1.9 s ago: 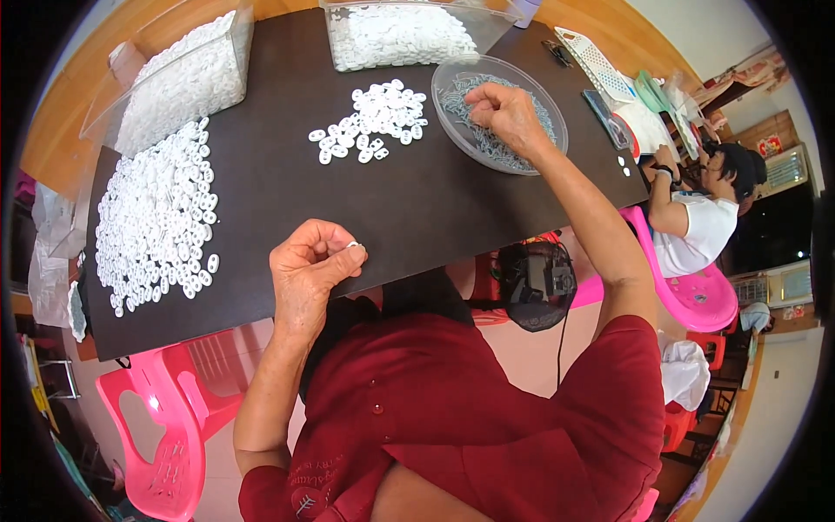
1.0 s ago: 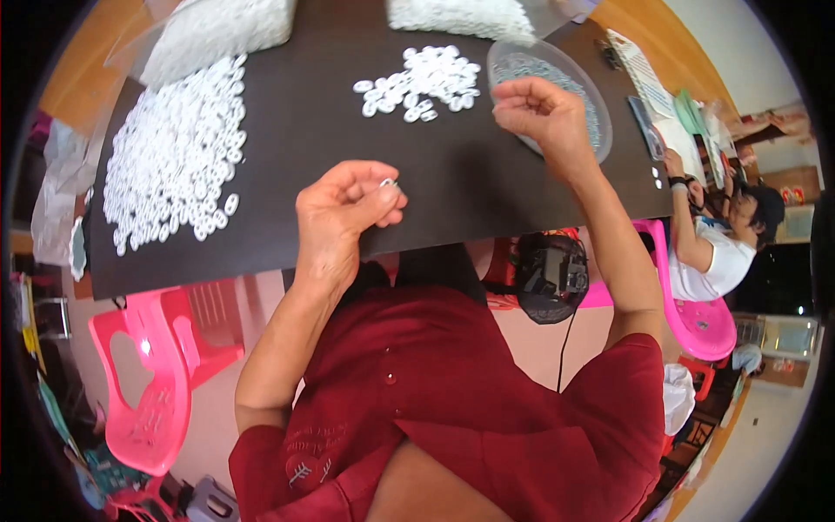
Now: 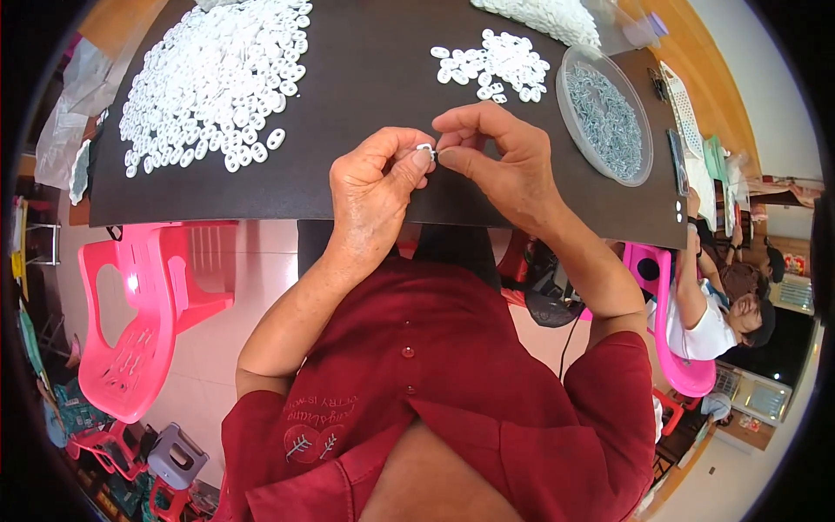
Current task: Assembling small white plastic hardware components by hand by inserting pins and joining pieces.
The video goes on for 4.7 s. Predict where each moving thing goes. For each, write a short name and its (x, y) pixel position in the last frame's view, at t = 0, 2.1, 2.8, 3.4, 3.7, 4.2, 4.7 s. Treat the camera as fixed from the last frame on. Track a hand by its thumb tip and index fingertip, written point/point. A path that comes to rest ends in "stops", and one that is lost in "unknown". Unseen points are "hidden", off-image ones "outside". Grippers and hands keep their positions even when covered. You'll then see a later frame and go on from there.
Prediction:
small white plastic buckle insert: (425, 150) (379, 139) (404, 143) (400, 147) (406, 140) (400, 147) (396, 144)
thin metal pin: (436, 153) (391, 137) (417, 142) (413, 144) (419, 139) (412, 144) (407, 143)
left hand: (425, 151)/(432, 146) (377, 139)/(383, 132) (402, 139)/(406, 131) (397, 148)/(401, 140) (406, 139)/(410, 129) (396, 146)/(401, 138) (395, 143)/(399, 134)
right hand: (448, 155)/(441, 125) (789, 339)/(789, 331) (752, 295)/(757, 282) (589, 336)/(599, 314) (591, 128)/(593, 82) (721, 220)/(742, 196) (500, 105)/(494, 90)

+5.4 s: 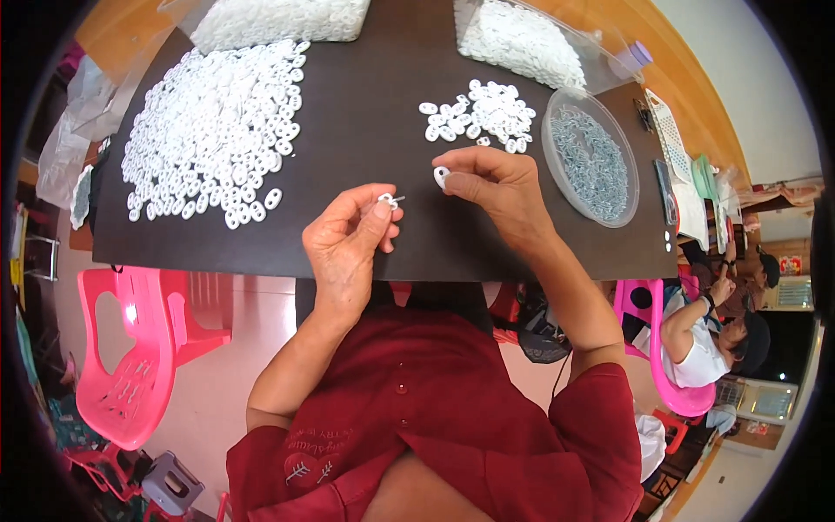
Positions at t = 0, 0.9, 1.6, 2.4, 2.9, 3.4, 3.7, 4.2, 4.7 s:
small white plastic buckle insert: (388, 200) (379, 203) (381, 204) (383, 205) (389, 203) (383, 206) (377, 204) (374, 213) (369, 217)
white oval plastic piece: (442, 176) (400, 190) (393, 194) (386, 196) (387, 193) (381, 193) (374, 192) (371, 204) (365, 205)
left hand: (385, 201)/(389, 189) (376, 206)/(380, 189) (379, 206)/(383, 194) (380, 202)/(382, 180) (375, 195)/(380, 176) (369, 199)/(373, 183) (363, 200)/(365, 181) (352, 211)/(360, 191) (348, 212)/(354, 194)
right hand: (449, 181)/(441, 164) (409, 194)/(398, 177) (404, 198)/(394, 182) (405, 197)/(392, 182) (397, 212)/(391, 184) (387, 220)/(383, 186) (380, 216)/(380, 183) (377, 213)/(380, 190) (365, 223)/(375, 194)

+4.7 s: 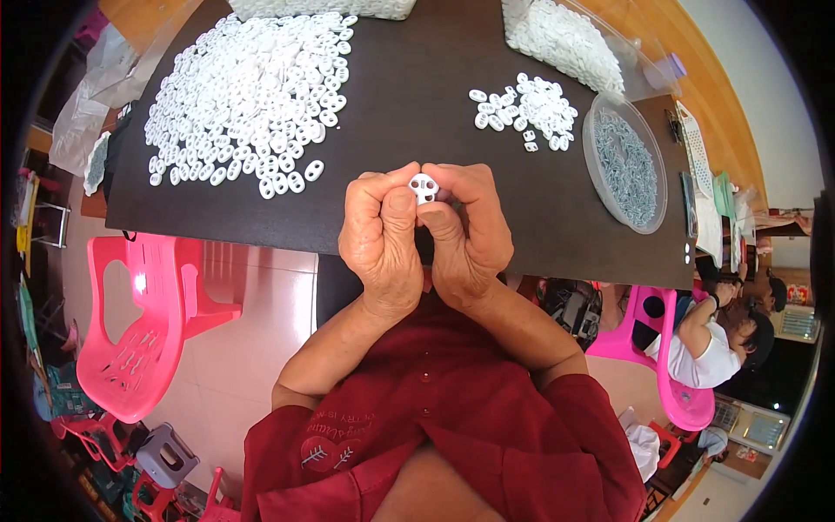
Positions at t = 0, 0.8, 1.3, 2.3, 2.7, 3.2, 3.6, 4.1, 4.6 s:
small white plastic buckle insert: (531, 146) (531, 146) (531, 146) (538, 138) (540, 135) (524, 154) (506, 174) (467, 171) (457, 177)
thin metal pin: hidden hidden hidden hidden hidden hidden (545, 158) (473, 173) (463, 179)
left hand: (406, 189)/(412, 172) (412, 180)/(417, 176) (427, 172)/(429, 157) (510, 148)/(517, 145) (513, 162)/(521, 162) (510, 175)/(506, 174) (500, 152)/(495, 166) (467, 171)/(468, 162) (457, 173)/(460, 179)
right hand: (420, 202)/(434, 174) (433, 190)/(438, 172) (625, 52)/(630, 43) (623, 152)/(624, 144) (594, 156)/(595, 152) (604, 151)/(607, 153) (554, 164)/(556, 155) (485, 183)/(483, 169) (471, 185)/(471, 170)

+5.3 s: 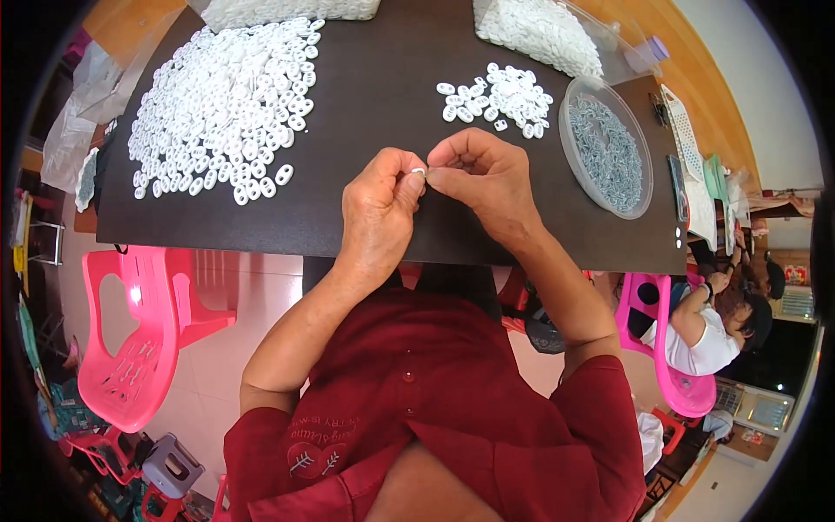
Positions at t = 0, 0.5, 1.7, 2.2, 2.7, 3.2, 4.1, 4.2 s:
small white plastic buckle insert: (417, 172) (406, 163) (393, 153) (393, 152) (384, 151) (386, 154) (398, 161) (393, 161)
thin metal pin: (425, 174) (416, 162) (409, 151) (410, 151) (403, 147) (403, 151) stops
white oval plastic piece: hidden hidden hidden hidden (425, 132) (418, 149) stops
left hand: (421, 176)/(419, 176) (409, 164)/(412, 166) (396, 151)/(401, 152) (397, 152)/(402, 151) (391, 149)/(396, 148) (389, 149)/(397, 149) (398, 159)/(404, 150) (397, 159)/(402, 150)
right hand: (433, 175)/(434, 162) (424, 166)/(425, 153) (471, 98)/(468, 89) (449, 84)/(451, 80) (432, 128)/(423, 120) (422, 152)/(415, 145) (423, 145)/(414, 143) (429, 141)/(420, 137)

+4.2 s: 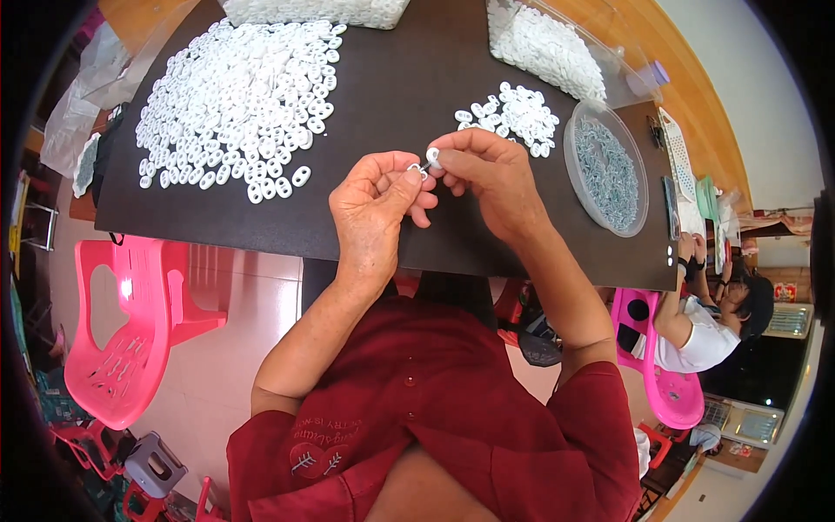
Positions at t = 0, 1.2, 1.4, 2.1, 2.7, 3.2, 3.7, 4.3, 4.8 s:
small white plastic buckle insert: (417, 171) (418, 171) (420, 171) (427, 172) (434, 176) (433, 178) (430, 185) (429, 191) (432, 198)
white oval plastic piece: (434, 158) (426, 162) (425, 163) (430, 163) (435, 166) (433, 168) (430, 174) (429, 181) (430, 189)
left hand: (416, 169)/(421, 161) (417, 170)/(420, 164) (417, 172)/(417, 157) (417, 170)/(422, 151) (430, 173)/(433, 150) (424, 168)/(430, 155) (417, 174)/(420, 160) (415, 185)/(418, 169) (414, 191)/(418, 179)
right hand: (446, 154)/(437, 149) (439, 168)/(433, 156) (439, 170)/(433, 157) (434, 185)/(435, 153) (438, 188)/(442, 156) (439, 188)/(440, 156) (433, 195)/(437, 163) (431, 199)/(436, 171) (424, 204)/(438, 180)

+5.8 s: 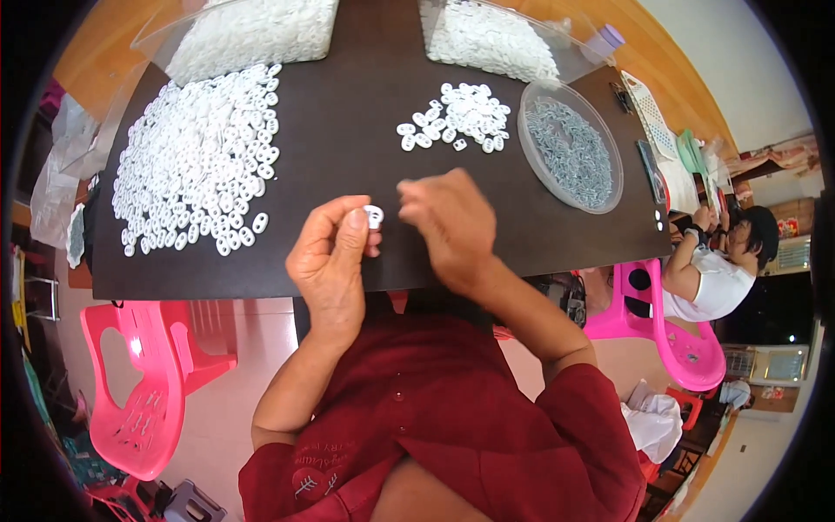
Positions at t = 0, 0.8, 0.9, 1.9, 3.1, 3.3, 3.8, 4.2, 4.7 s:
small white plastic buckle insert: (372, 222) outside outside hidden hidden hidden hidden hidden hidden
white oval plastic piece: (373, 214) outside outside hidden hidden hidden hidden hidden hidden
small white plastic buckle insert: (459, 144) hidden hidden (442, 162) (447, 237) (447, 239) (439, 238) (432, 237) (424, 238)
left hand: (359, 209)/(364, 199) outside outside (438, 165)/(438, 151) (435, 233)/(437, 232) (436, 236)/(437, 236) (427, 237)/(429, 233) (419, 236)/(421, 232) (416, 235)/(419, 232)
right hand: (412, 205)/(411, 191) (460, 160)/(461, 158) (460, 159)/(462, 157) (446, 166)/(442, 157) (530, 134)/(530, 133) (523, 133)/(525, 133) (526, 126)/(529, 129) (523, 126)/(520, 123) (539, 127)/(543, 126)

